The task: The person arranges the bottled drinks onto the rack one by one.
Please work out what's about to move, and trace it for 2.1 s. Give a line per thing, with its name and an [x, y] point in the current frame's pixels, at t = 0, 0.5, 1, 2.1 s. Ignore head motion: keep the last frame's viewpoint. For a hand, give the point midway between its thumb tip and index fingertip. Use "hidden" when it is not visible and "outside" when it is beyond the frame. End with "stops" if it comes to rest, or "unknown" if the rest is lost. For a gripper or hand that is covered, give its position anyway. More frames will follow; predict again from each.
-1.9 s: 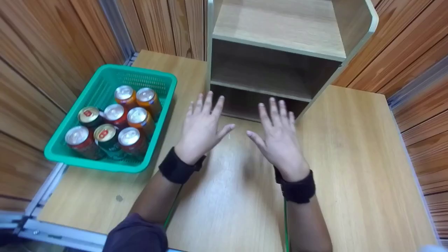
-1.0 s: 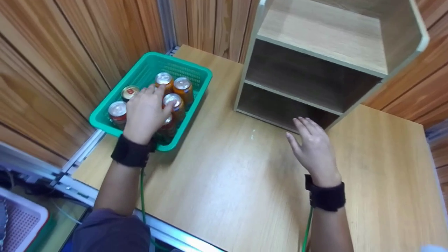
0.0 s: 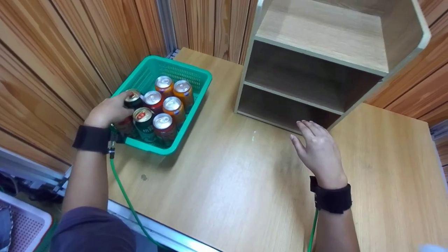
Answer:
red soda can: [125, 127] [125, 122] [123, 120] [226, 128]
left hand: [138, 103] [134, 109] [130, 107] [234, 124]
right hand: [298, 130] [331, 121] [347, 114] [345, 114]

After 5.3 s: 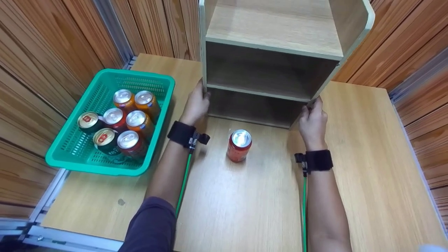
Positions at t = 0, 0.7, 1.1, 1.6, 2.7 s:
red soda can: [239, 146] [239, 146] [239, 146] [237, 146] [257, 124]
right hand: [311, 101] [313, 105] [297, 112] [239, 136] [254, 121]

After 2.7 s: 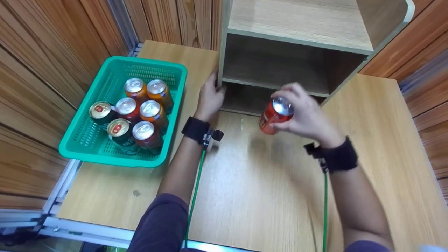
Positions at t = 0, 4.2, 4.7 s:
red soda can: [276, 115] outside outside

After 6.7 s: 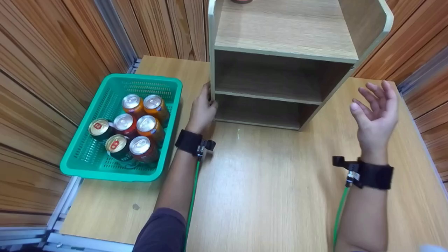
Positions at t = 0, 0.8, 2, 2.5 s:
right hand: [369, 94] [339, 85] [333, 85] unknown

